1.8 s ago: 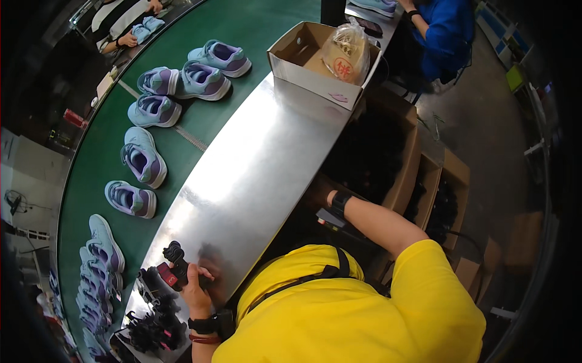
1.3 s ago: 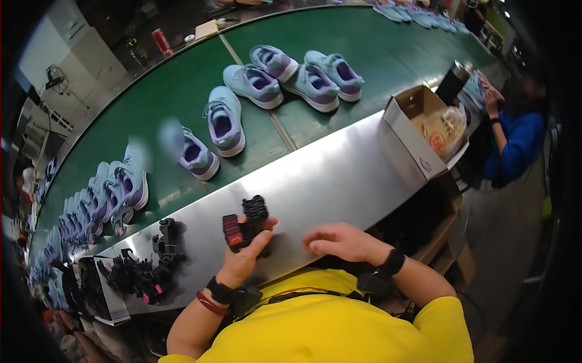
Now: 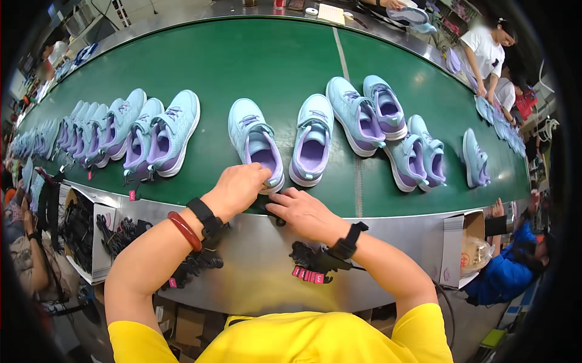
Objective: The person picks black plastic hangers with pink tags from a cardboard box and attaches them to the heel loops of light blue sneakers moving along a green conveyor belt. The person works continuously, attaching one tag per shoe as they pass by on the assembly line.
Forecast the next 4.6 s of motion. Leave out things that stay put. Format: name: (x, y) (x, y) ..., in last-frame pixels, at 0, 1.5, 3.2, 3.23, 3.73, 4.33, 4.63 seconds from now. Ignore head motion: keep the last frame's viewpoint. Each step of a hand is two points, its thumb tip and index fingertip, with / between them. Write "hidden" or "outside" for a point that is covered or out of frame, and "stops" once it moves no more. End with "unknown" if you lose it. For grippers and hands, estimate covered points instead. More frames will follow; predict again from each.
bunch of black hangers with pink tags: (314, 261) (314, 261) (314, 261) (314, 261) (389, 255) (415, 252) (415, 252)
light blue sneaker: (255, 143) (243, 132) (246, 130) stops
light blue sneaker: (312, 139) (312, 139) (289, 131) stops
light blue sneaker: (355, 115) (355, 115) (355, 115) (355, 115) (355, 115) (343, 123) (335, 126)
black hanger with pink tag: (268, 209) (260, 204) (264, 186) stops
black hanger with pink tag: hidden hidden hidden hidden hidden (370, 189) (352, 203)
left hand: (259, 185)/(263, 176) (246, 181)/(250, 174) (235, 180)/(252, 169) (230, 184)/(250, 174) (344, 154)/(352, 136) (347, 173)/(350, 169) (344, 173)/(347, 170)
right hand: (285, 219)/(272, 207) (258, 198)/(266, 213) (298, 172)/(298, 153) (301, 175)/(298, 154) (370, 264)/(371, 249) (383, 190)/(377, 185) (367, 195)/(357, 189)

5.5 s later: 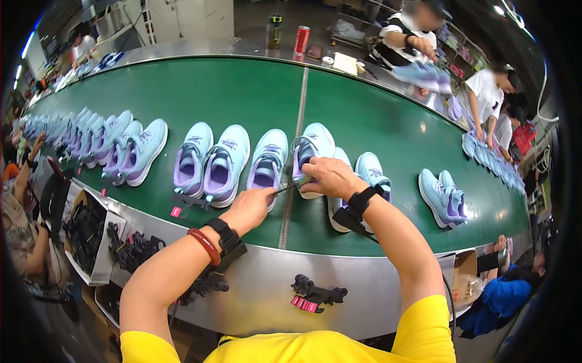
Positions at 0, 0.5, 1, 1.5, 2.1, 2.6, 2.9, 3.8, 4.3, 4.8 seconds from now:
bunch of black hangers with pink tags: (316, 294) (316, 294) (316, 294) (352, 292) (407, 282) stops
light blue sneaker: (312, 154) (311, 157) (298, 162) stops
black hanger with pink tag: (284, 191) (281, 192) (277, 211) (276, 206) stops
black hanger with pink tag: hidden hidden hidden hidden (352, 252) (341, 251) (341, 240) (337, 233) (343, 238) (348, 224)
left hand: (270, 198)/(272, 196) (268, 199)/(272, 197) (247, 209)/(274, 194) (334, 223)/(341, 215) (332, 232)/(336, 229) (331, 229)/(335, 225) (333, 221)/(336, 217) (332, 219)/(339, 213) (334, 233)/(354, 223) (330, 228)/(337, 222)
right hand: (307, 188)/(311, 173) (305, 194)/(309, 180) (308, 198)/(303, 176) (331, 300)/(334, 286) (358, 249)/(357, 254) (344, 247)/(346, 254) (345, 237)/(344, 246) (338, 235)/(332, 242) (359, 231)/(355, 245) (365, 230)/(372, 219)

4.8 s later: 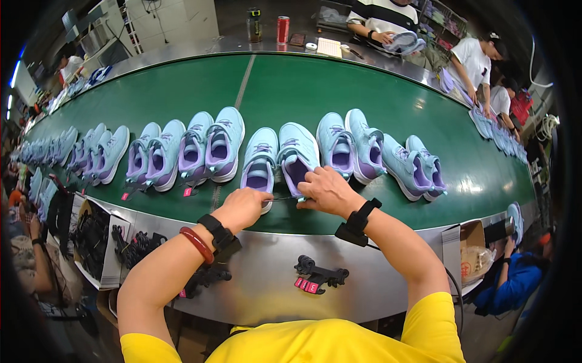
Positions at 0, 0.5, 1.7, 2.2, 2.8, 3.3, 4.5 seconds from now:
bunch of black hangers with pink tags: (318, 275) (318, 275) (347, 269) (336, 274) (375, 271) stops
light blue sneaker: (336, 146) (336, 146) (335, 148) (318, 151) (316, 148) (327, 153) (329, 157)
light blue sneaker: (366, 145) (366, 145) (366, 145) (366, 145) (366, 145) (358, 150) (354, 161)
black hanger with pink tag: hidden hidden hidden hidden (345, 219) (344, 200) (357, 200)
left hand: (261, 204)/(271, 197) (263, 200)/(275, 195) (321, 174)/(329, 166) (320, 202)/(326, 198) (321, 194)/(326, 191) (326, 197)/(336, 186) (318, 194)/(339, 180)
right hand: (303, 205)/(309, 192) (296, 197)/(300, 184) (347, 283)/(350, 273) (353, 274)/(353, 266) (346, 222)/(339, 208) (361, 179)/(360, 167) (371, 221)/(371, 208)

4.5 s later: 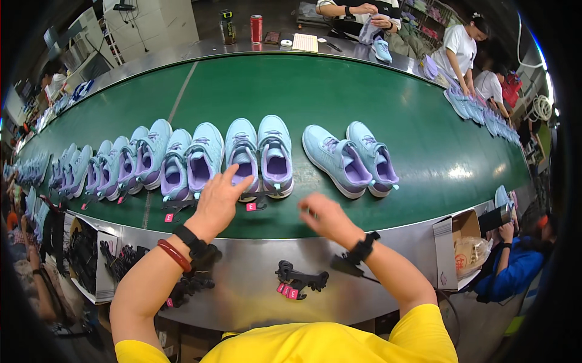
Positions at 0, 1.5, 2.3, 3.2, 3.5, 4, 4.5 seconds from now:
light blue sneaker: (336, 161) (338, 162) (328, 165) (326, 166) (332, 179) stops
light blue sneaker: (373, 158) (373, 158) (369, 166) (362, 166) (366, 181) stops
black hanger with pink tag: hidden (360, 233) (361, 199) (357, 214) (355, 225) stops
left hand: (231, 196)/(252, 180) (321, 211)/(327, 206) (324, 207)/(335, 198) (323, 213)/(337, 198) (320, 238)/(328, 214) (309, 244)/(310, 227) (314, 242)/(320, 237)
right hand: (300, 223)/(298, 208) (343, 231)/(332, 233) (369, 199)/(372, 190) (354, 199)/(353, 184) (368, 215)/(373, 201) (366, 209)/(368, 203) (367, 204)/(372, 197)

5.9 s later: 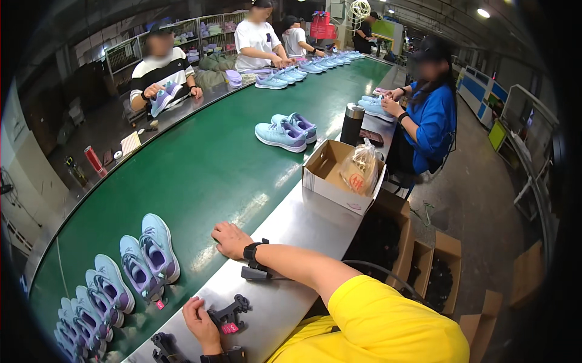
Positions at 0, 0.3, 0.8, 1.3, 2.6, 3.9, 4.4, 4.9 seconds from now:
left hand: (200, 308)/(202, 305) (203, 309)/(204, 303) (204, 307)/(207, 303) (202, 305)/(207, 303) (215, 297)/(218, 293) (216, 295)/(217, 290) stops
right hand: (220, 245)/(217, 239) (222, 243)/(220, 238) (223, 243)/(221, 239) (222, 242)/(221, 242) (233, 237)/(230, 235) (233, 234)/(231, 231) (235, 231)/(233, 228) (236, 229)/(233, 226)

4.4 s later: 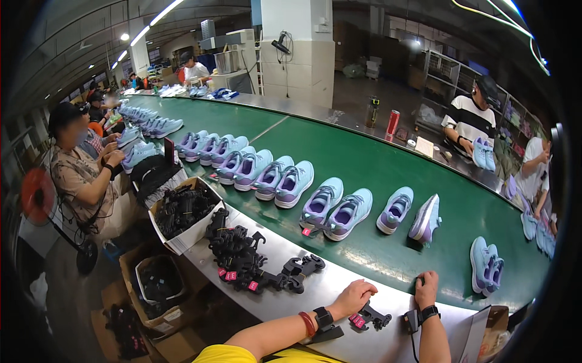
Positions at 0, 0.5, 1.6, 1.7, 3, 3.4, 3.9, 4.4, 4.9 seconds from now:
light blue sneaker: (396, 210) (396, 210) (396, 210) (396, 210) (355, 206) (350, 214) (349, 212) (344, 211) (339, 212)
light blue sneaker: (426, 220) (426, 220) (426, 220) (426, 220) (426, 220) (392, 210) (402, 217) stops
black hanger with pink tag: hidden hidden hidden hidden hidden hidden hidden (384, 276) (372, 257)
left hand: (370, 291)/(374, 291) (371, 291)/(375, 290) (372, 294)/(377, 292) (373, 294)/(378, 293) (353, 215)/(365, 204) (361, 220)/(369, 215) (361, 235)/(366, 233) (359, 244)/(365, 240) (362, 243)/(366, 238)
right hand: (419, 282)/(421, 279) (421, 281)/(423, 278) (423, 283)/(425, 281) (425, 283)/(427, 281) (396, 250)/(407, 239) (398, 226)/(404, 222) (383, 320)/(391, 309) (393, 279)/(392, 284) (378, 261)/(374, 262)

